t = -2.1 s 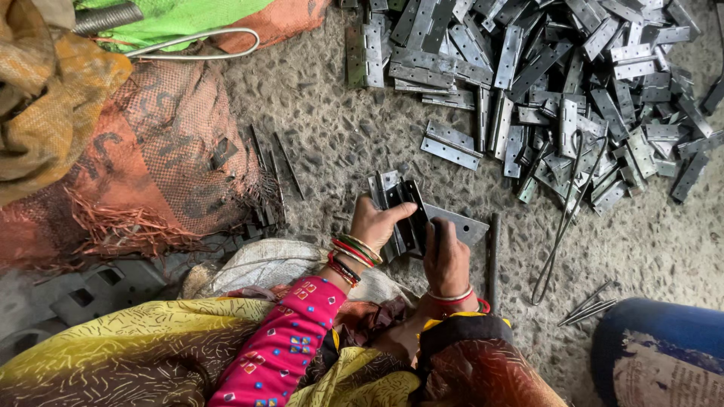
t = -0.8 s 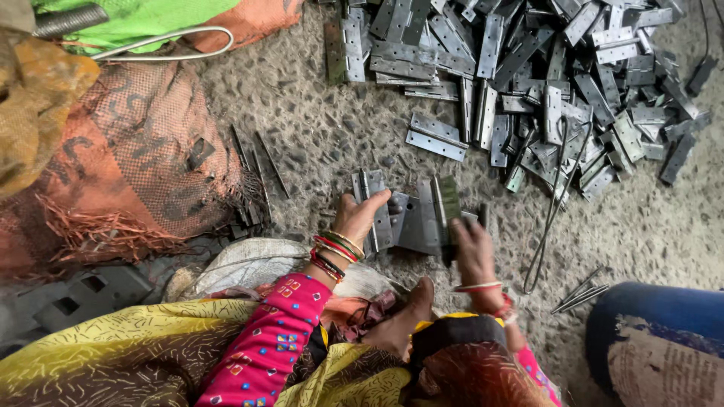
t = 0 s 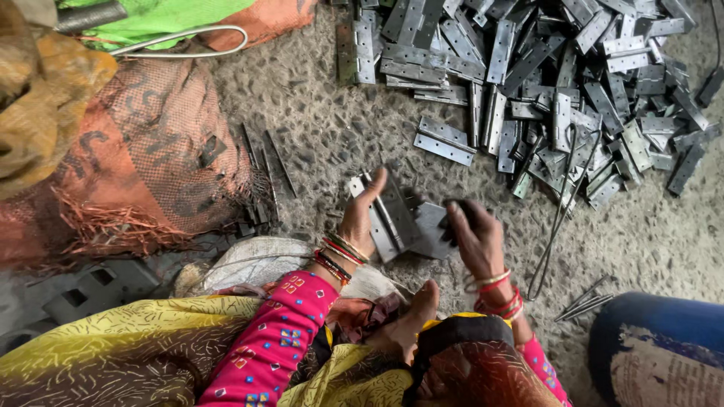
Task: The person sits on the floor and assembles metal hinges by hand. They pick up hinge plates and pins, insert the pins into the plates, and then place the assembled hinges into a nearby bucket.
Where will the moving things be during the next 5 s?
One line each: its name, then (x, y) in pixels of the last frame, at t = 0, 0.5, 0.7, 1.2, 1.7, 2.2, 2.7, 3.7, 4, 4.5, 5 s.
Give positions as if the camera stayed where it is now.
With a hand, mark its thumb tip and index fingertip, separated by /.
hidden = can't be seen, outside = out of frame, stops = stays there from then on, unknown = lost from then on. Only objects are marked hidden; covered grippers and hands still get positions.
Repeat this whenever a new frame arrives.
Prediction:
stack of steel hinges: (381, 215) (382, 206) (379, 203) (383, 204) (377, 208) (370, 209) (372, 208) (385, 203) (373, 204) (369, 207) (396, 220)
steel hinge: (388, 218) (387, 206) (384, 203) hidden hidden hidden hidden hidden hidden hidden hidden
steel hinge: (445, 140) (438, 133) (440, 129) (387, 198) (382, 202) (376, 207) hidden hidden hidden hidden hidden
steel hinge: (494, 120) (494, 120) (494, 120) (494, 120) (494, 110) (516, 187) (457, 217) (394, 199) hidden hidden hidden
steel hinge: hidden hidden hidden hidden hidden (492, 114) (492, 114) (495, 116) (500, 138) (423, 241) (406, 219)
left hand: (379, 177)/(396, 190) (383, 187)/(380, 193) (380, 186)/(381, 188) (389, 189)/(387, 183) (386, 194)/(384, 190) (379, 195)/(376, 191) (383, 192)/(381, 190) (388, 188)/(389, 184) (385, 184)/(383, 183) (380, 187)/(377, 185) (410, 217)/(412, 211)
right hand: (453, 212)/(447, 206) (447, 155)/(453, 138) (451, 146)/(456, 143) (458, 141)/(456, 142) (483, 136)/(498, 134) (509, 204)/(522, 186) (457, 228)/(463, 220) (477, 147)/(500, 148) (504, 148)/(506, 141) (438, 251)/(439, 229) (469, 206)/(470, 197)

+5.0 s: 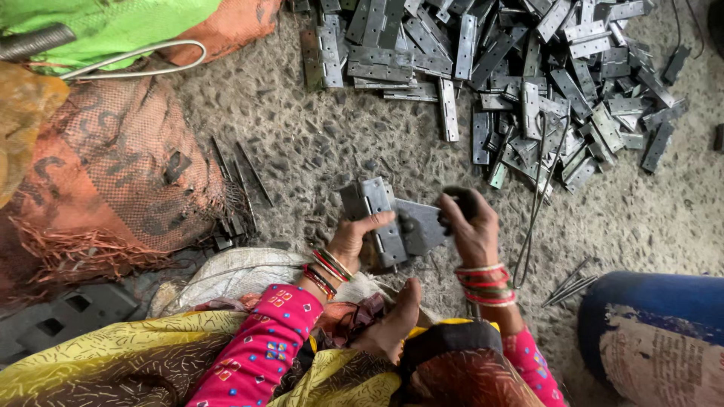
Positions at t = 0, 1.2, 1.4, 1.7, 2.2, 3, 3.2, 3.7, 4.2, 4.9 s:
stack of steel hinges: (376, 222) (430, 222) (427, 221) (427, 225) (420, 221) outside outside hidden hidden hidden
steel rod: hidden (471, 222) (474, 207) (471, 207) (472, 257) stops
bent wire hook: (539, 201) (539, 201) (539, 201) (539, 201) (539, 201) (539, 201) (539, 201) (535, 196) (533, 193) (621, 162)
steel block with two holes: (420, 227) (420, 227) (420, 227) (420, 227) (420, 227) (420, 227) (420, 227) (420, 227) (420, 227) (458, 210)
left hand: (388, 218)/(391, 211) (432, 232)/(431, 206) (428, 230)/(428, 204) (429, 233)/(430, 207) (431, 221)/(435, 214) (415, 214)/(419, 210) (411, 218)/(414, 213) (422, 233)/(428, 223) (374, 188)/(376, 177) (394, 202)/(392, 190)
right hand: (446, 201)/(446, 192) (470, 266)/(474, 256) (489, 271)/(494, 253) (477, 263)/(484, 249) (454, 260)/(447, 242) outside outside outside (518, 247)/(533, 248) (565, 221)/(585, 211)

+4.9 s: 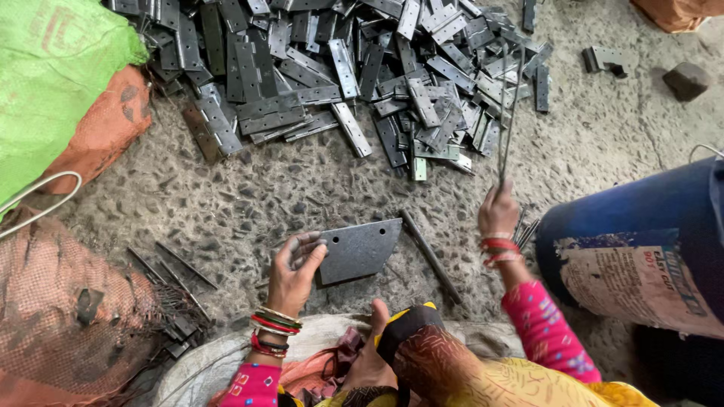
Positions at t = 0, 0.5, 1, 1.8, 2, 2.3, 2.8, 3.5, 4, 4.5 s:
bent wire hook: (508, 124) (451, 116) (490, 143) (448, 217) (477, 171) (432, 105) (425, 206) (398, 192) (484, 160) (449, 219)
right hand: (493, 188)/(506, 172) (436, 187)/(455, 161) (487, 189)/(499, 154) (451, 291)/(468, 255) (473, 234)/(490, 205) (426, 171)/(440, 137) (443, 290)/(450, 248) (425, 271)/(424, 226) (479, 189)/(495, 167) (440, 267)/(457, 229)

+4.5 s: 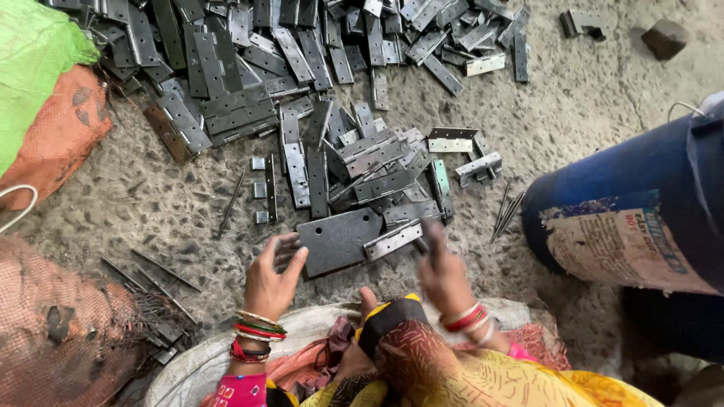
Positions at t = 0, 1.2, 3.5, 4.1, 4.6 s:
bent wire hook: (428, 209) (501, 253) hidden (486, 219) (486, 219)
steel block with two holes: (338, 241) (330, 243) (325, 256) (319, 260) (316, 260)
stack of steel hinges: hidden (384, 267) (384, 267) (384, 267) (361, 281)
left hand: (304, 249)/(295, 238) (311, 256)/(301, 244) (289, 274)/(285, 264) (271, 255)/(273, 245) (281, 263)/(281, 253)
right hand: (423, 259)/(437, 218) (505, 312)/(519, 269) (652, 330)/(688, 322) (398, 254)/(392, 240) (372, 284)/(366, 270)

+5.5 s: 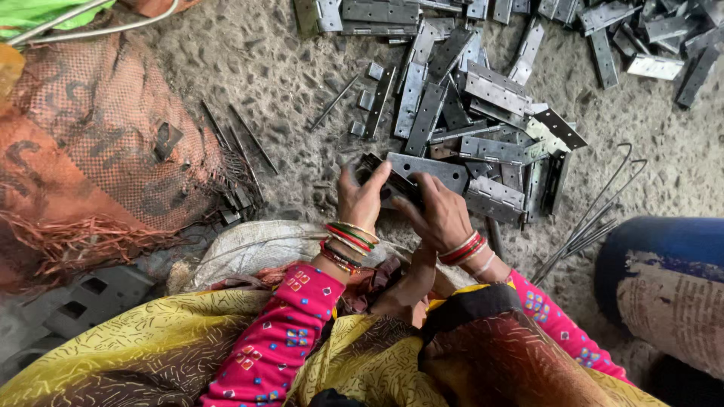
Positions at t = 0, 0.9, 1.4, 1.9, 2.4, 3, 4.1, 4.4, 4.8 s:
stack of steel hinges: (385, 181) (360, 171) (366, 177) (364, 178) (372, 187) (371, 202) (389, 198) stops
steel hinge leaf: (373, 101) (383, 90) (478, 148) outside hidden hidden hidden hidden hidden
left hand: (381, 163)/(347, 161) (371, 148)/(373, 145) (374, 153)/(380, 152) (382, 160)/(384, 154) (373, 167)/(378, 161) (385, 180)/(391, 178) (407, 191)/(410, 185) (404, 193)/(404, 180) (410, 194)/(405, 183)
right hand: (405, 199)/(414, 180) (373, 123)/(382, 130) (474, 178)/(466, 184) outside outside (524, 175)/(539, 159) (493, 189)/(502, 174) (485, 218)/(503, 187) (495, 216)/(501, 207)

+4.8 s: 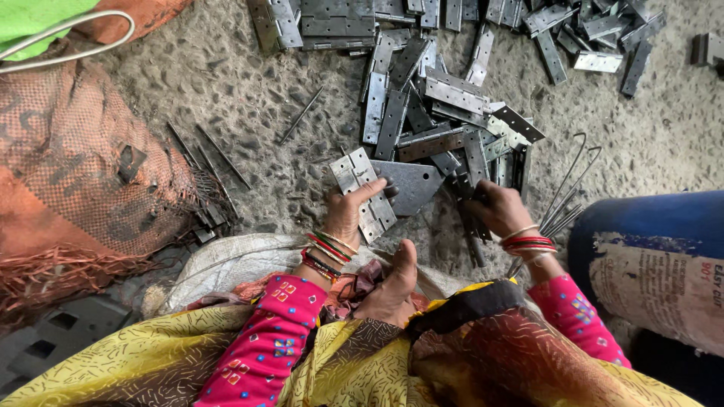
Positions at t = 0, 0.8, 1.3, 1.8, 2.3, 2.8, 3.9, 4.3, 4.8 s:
stack of steel hinges: (363, 194) (359, 198) (358, 199) (357, 203) (356, 205) (356, 208) (354, 204) (358, 201) (256, 171)
steel hinge: (467, 203) (364, 198) hidden hidden hidden hidden hidden hidden hidden
steel hinge: (431, 144) (420, 148) (429, 151) (360, 201) hidden hidden hidden hidden hidden
steel hinge: hidden hidden hidden hidden (442, 177) (440, 176) (394, 206) (400, 186) (378, 199)
left hand: (381, 185)/(377, 176) (372, 186)/(370, 178) (372, 182)/(357, 181) (370, 192)/(367, 188) (368, 193)/(367, 190) (372, 194)/(366, 188) (376, 191)/(367, 183) (371, 188)/(360, 183) (250, 145)/(242, 141)
right hand: (469, 204)/(473, 195) (433, 163)/(434, 145) (445, 156)/(446, 155) (438, 169)/(450, 148) (442, 197)/(457, 197) (470, 198)/(458, 192) (413, 217)/(406, 206) (422, 197)/(412, 189) (395, 202)/(393, 203)

